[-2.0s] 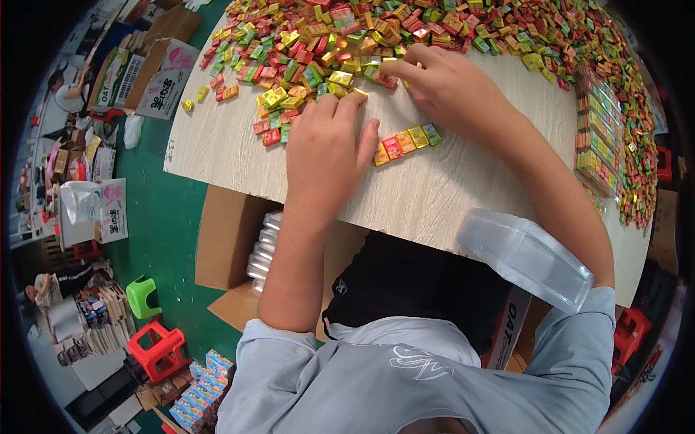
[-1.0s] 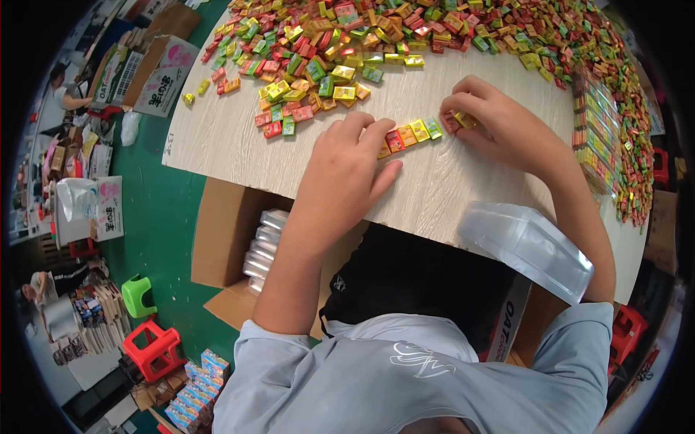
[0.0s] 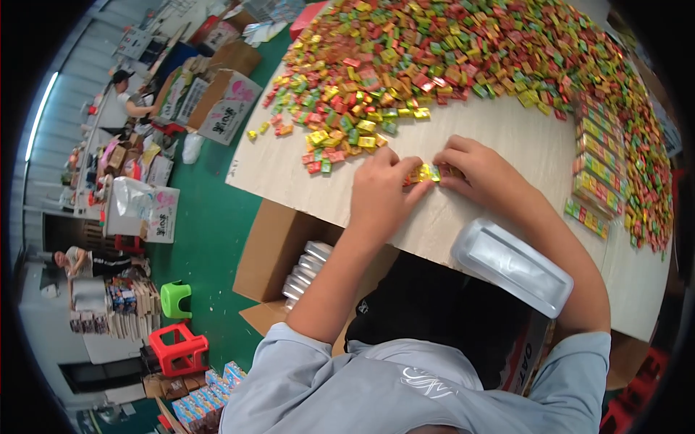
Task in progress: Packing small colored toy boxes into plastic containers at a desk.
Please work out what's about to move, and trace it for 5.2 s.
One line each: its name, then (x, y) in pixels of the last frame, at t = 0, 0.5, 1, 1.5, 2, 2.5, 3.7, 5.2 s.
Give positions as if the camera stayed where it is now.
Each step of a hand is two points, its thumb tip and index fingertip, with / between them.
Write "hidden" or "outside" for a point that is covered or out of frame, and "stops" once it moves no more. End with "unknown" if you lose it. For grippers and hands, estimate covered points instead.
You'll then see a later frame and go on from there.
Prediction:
row of small colored toy boxes: (427, 173) (428, 176) (416, 176) (417, 176) (421, 177) (427, 170) (518, 245) (523, 261)
left hand: (425, 183)/(415, 164) (428, 187)/(421, 168) (406, 191)/(406, 170) (409, 190)/(406, 171) (417, 186)/(414, 170) (424, 181)/(422, 165) (494, 242)/(520, 226) (485, 275)/(517, 250)
right hand: (445, 183)/(439, 165) (446, 186)/(442, 169) (438, 185)/(440, 170) (433, 189)/(429, 168) (433, 188)/(431, 169) (438, 179)/(431, 165) (526, 270)/(541, 242) (520, 298)/(545, 276)

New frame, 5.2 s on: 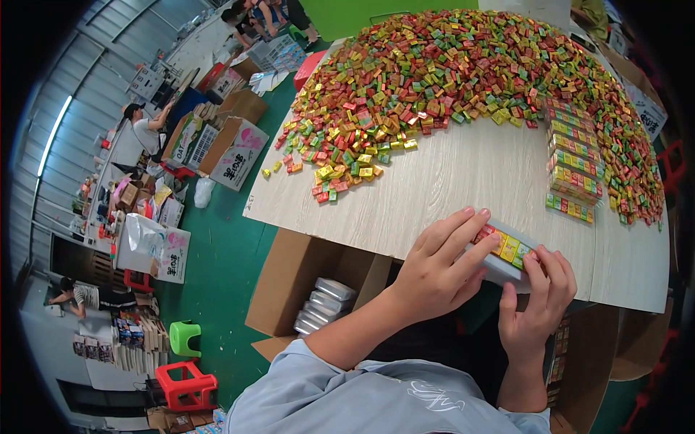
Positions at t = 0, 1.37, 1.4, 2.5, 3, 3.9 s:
stack of clear plastic trays: (504, 266) (466, 248) (465, 249) (492, 244) stops
row of small colored toy boxes: (507, 248) (483, 236) (485, 237) (571, 203) stops
left hand: (475, 269)/(496, 235) (460, 255)/(424, 183) (460, 255)/(423, 182) (469, 262)/(454, 202) stops
right hand: (512, 284)/(529, 256) (497, 259)/(510, 247) (499, 258)/(512, 246) (584, 222)/(585, 208) (587, 222)/(588, 210) (589, 223)/(590, 209)

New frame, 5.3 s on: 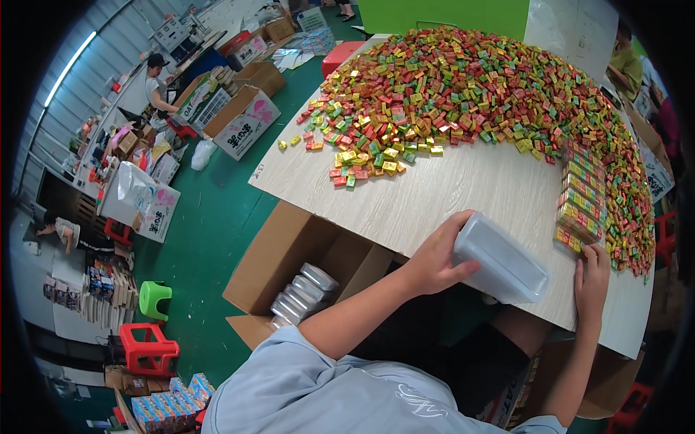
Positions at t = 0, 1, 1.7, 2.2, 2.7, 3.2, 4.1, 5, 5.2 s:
stack of clear plastic trays: (500, 258) (502, 250) (485, 235) stops
left hand: (480, 268)/(474, 210) (481, 266)/(469, 211) (455, 238)/(443, 191) (406, 189)/(400, 169) (418, 202)/(414, 168) (411, 196)/(408, 172) (408, 195)/(408, 178) (389, 192)/(388, 180) (393, 193)/(389, 179)

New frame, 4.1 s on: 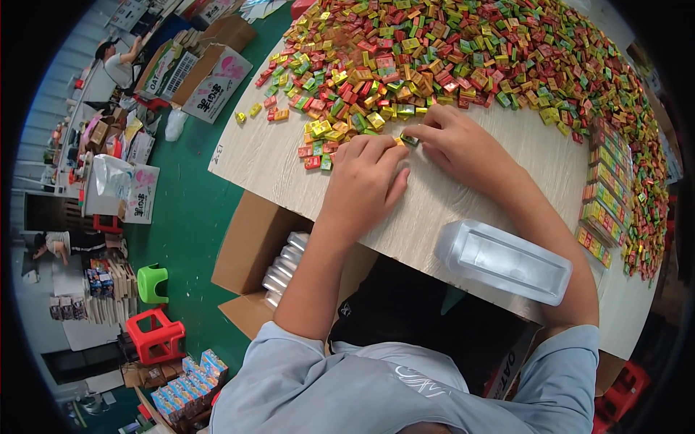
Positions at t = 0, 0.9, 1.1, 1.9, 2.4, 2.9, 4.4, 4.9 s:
row of small colored toy boxes: hidden (396, 149) (401, 147) (407, 145) (408, 147) (410, 148) (418, 171) (416, 168)
left hand: (402, 173)/(401, 151) (377, 169)/(375, 153) (382, 170)/(377, 152) (392, 169)/(385, 150) (389, 169)/(381, 150) (396, 170)/(386, 141) (406, 185)/(403, 155) (405, 182)/(402, 161)
right hand: (429, 144)/(409, 128) (427, 153)/(418, 139) (458, 124)/(452, 109) (448, 147)/(442, 137) (441, 147)/(427, 129) (440, 153)/(425, 137) (463, 176)/(459, 165) (446, 183)/(436, 149)

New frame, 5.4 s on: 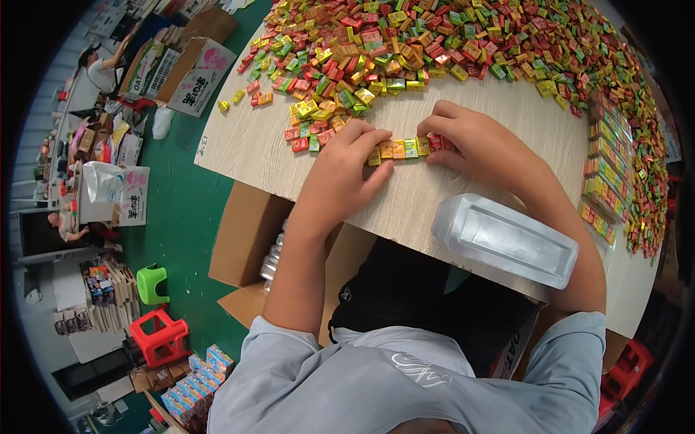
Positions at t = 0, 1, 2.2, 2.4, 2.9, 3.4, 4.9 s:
stack of clear plastic trays: (506, 239) (506, 239) (506, 239) (506, 239) (506, 239) (506, 239) (466, 220)
row of small colored toy boxes: (410, 149) (410, 150) (412, 146) (427, 127) (535, 206) (509, 217) (492, 207)
left hand: (388, 164)/(386, 137) (403, 164)/(394, 140) (407, 159)/(402, 135) (423, 142)/(416, 113) (511, 213)/(537, 179) (480, 225)/(499, 186) (434, 208)/(439, 146)
right hand: (435, 158)/(425, 135) (431, 160)/(425, 138) (430, 156)/(426, 134) (448, 137)/(444, 111) (546, 226)/(565, 195) (526, 251)/(544, 218) (514, 249)/(542, 231)

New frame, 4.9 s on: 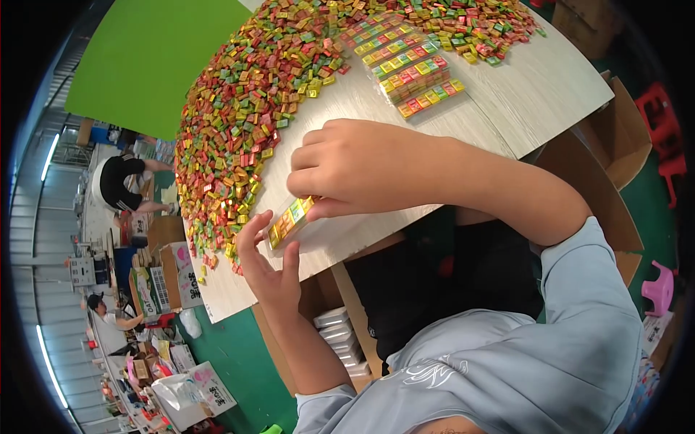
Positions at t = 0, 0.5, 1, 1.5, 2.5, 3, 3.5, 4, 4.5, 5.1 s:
stack of clear plastic trays: (309, 228) (313, 227) (324, 228) (324, 229) (332, 214) (336, 216) (337, 212) (330, 208) stops
row of small colored toy boxes: (300, 210) (309, 207) (314, 202) (316, 200) (314, 196) (315, 196) (316, 194) (315, 178) (421, 83) (430, 95)
left hand: (296, 239)/(258, 215) (303, 233)/(268, 209) (312, 232)/(277, 203) (313, 225)/(281, 197) (323, 218)/(276, 182) (320, 215)/(270, 181) (323, 216)/(268, 178) (320, 225)/(280, 187) (310, 235)/(295, 209) (314, 234)/(296, 208)
right hand: (318, 217)/(320, 189) (338, 210)/(322, 189) (333, 211)/(311, 190) (329, 212)/(318, 190) (319, 194)/(316, 186) (320, 191)/(320, 180) (314, 183)/(318, 171) (323, 173)/(322, 163) (447, 76)/(449, 70) (447, 98)/(447, 92)

